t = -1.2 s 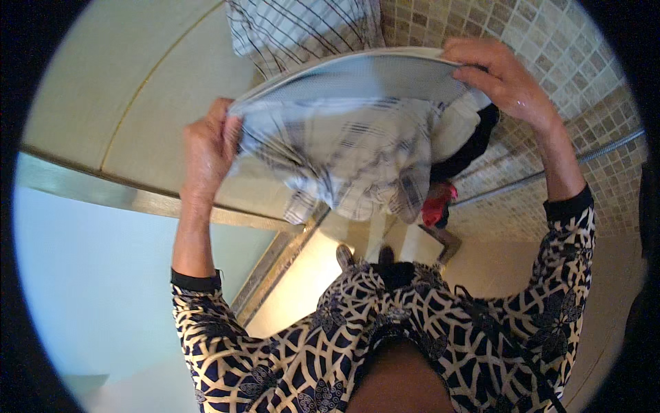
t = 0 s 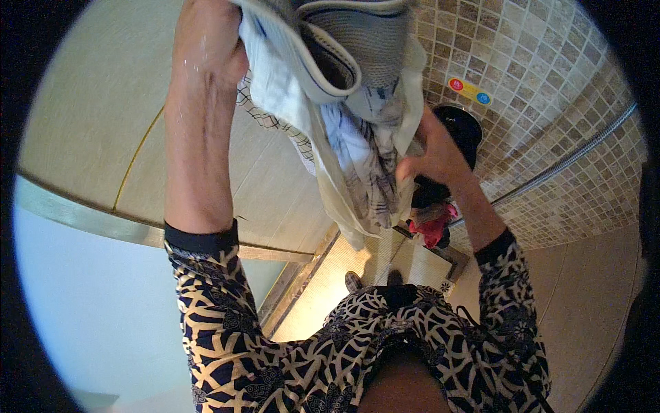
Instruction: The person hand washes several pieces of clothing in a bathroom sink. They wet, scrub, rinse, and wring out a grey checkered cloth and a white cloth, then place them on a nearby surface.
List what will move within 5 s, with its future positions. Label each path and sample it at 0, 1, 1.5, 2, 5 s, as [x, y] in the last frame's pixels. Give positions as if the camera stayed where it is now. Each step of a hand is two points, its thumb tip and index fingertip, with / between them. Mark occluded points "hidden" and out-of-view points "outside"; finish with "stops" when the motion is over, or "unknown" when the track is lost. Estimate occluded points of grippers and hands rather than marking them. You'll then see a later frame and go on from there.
bundle of grey checkered and white clothing: [345, 108] [308, 72] [316, 70] [318, 74] [285, 98]
left hand: outside [185, 13]/outside [231, 24]/[227, 4] [247, 12]/outside unknown
right hand: [389, 170]/[400, 69] outside outside outside [335, 99]/[335, 89]

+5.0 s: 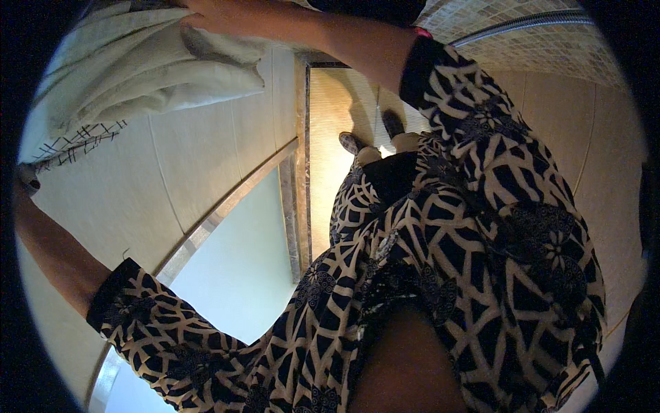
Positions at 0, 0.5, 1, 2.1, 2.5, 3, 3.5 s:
bundle of grey checkered and white clothing: [139, 72] [122, 38] outside [128, 67] stops
right hand: [193, 19]/[184, 7] [381, 74]/[379, 55] [447, 167]/[444, 166] [448, 205]/[449, 208] [434, 218]/[431, 218] [404, 242]/[402, 240] [385, 269]/[384, 265]

